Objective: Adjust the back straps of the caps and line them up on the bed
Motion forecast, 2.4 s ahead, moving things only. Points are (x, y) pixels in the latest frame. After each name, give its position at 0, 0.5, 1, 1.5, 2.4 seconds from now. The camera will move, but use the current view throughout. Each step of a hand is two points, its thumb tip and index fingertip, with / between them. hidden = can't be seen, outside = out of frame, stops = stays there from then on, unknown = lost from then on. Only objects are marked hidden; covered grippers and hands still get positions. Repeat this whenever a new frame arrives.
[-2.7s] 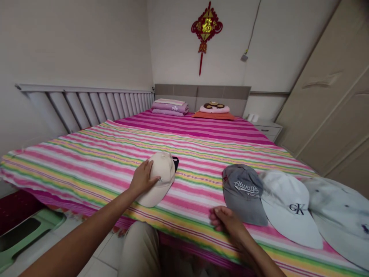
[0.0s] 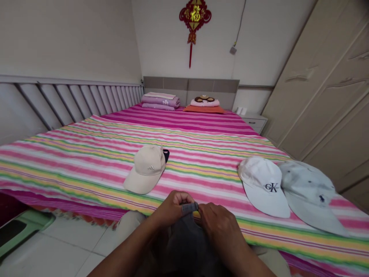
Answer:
gray Always cap: (189, 240) (191, 242) (191, 242) (188, 243) (183, 224)
left hand: (198, 208)/(194, 210) (196, 207)/(197, 211) (194, 208)/(192, 212) (194, 210)/(192, 212) (173, 184)/(173, 188)
right hand: (204, 211)/(200, 217) (202, 209)/(202, 217) (202, 207)/(197, 198) (202, 210)/(197, 210) (216, 186)/(216, 201)

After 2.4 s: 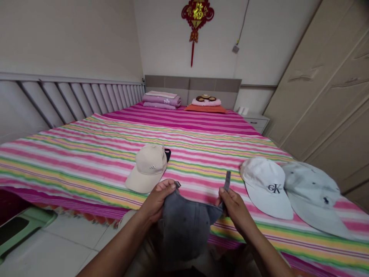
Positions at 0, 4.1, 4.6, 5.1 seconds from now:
gray Always cap: (186, 225) (147, 165) stops
white CK cap: (266, 185) (203, 227) (204, 238) (203, 238)
left hand: (176, 184)/(175, 187) (193, 192)/(190, 185) (200, 205)/(195, 200) (193, 195)/(188, 199)
right hand: (219, 186)/(219, 201) (232, 213)/(227, 212) (210, 200)/(214, 209) (220, 189)/(226, 199)

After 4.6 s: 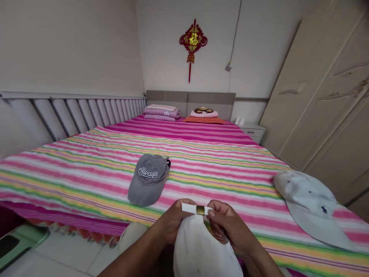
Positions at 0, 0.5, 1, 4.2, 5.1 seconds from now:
white CK cap: (203, 248) (202, 249) (171, 235) (147, 175) (147, 175)
pale blue polo cap: (310, 205) (310, 205) (310, 205) (214, 240) (211, 258)
left hand: (199, 215)/(195, 210) (192, 205)/(187, 210) (169, 187)/(171, 191) (205, 203)/(211, 195) (209, 221)/(206, 219)
right hand: (208, 209)/(213, 219) (218, 199)/(224, 209) (205, 198)/(199, 205) unknown

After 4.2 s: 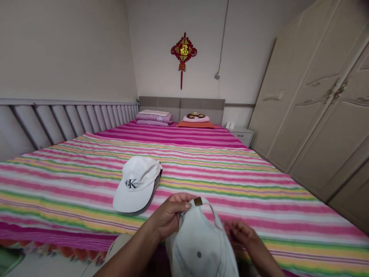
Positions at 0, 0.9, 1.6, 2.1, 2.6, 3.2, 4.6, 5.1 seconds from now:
pale blue polo cap: (202, 245) (199, 264) (197, 268) (195, 269) (189, 261) (174, 249) (134, 186) (134, 185)
left hand: (192, 207)/(198, 199) (196, 225)/(194, 224) (198, 227)/(201, 228) (189, 226)/(189, 225) (176, 219)/(172, 225) (156, 210)/(157, 215) (132, 159)/(136, 159) (129, 161)/(131, 158)

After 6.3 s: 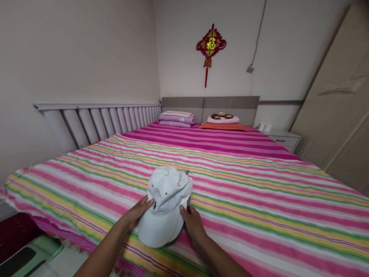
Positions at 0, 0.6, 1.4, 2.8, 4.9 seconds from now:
left hand: (155, 200)/(159, 192) (151, 198)/(157, 194) (152, 199)/(159, 198) (150, 197)/(162, 199) (149, 231)/(140, 221)
right hand: (181, 205)/(181, 208) (180, 204)/(184, 205) (180, 216)/(183, 202) (187, 217)/(190, 214) outside/(192, 263)

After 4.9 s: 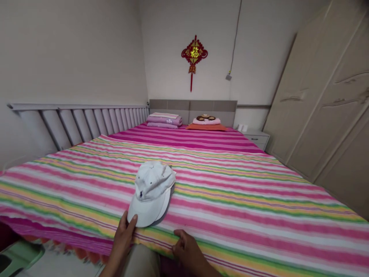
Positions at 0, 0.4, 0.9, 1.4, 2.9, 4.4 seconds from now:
left hand: (135, 214)/(127, 209) (137, 224)/(133, 216) unknown
right hand: (176, 248)/(171, 234) (181, 250)/(178, 251) unknown

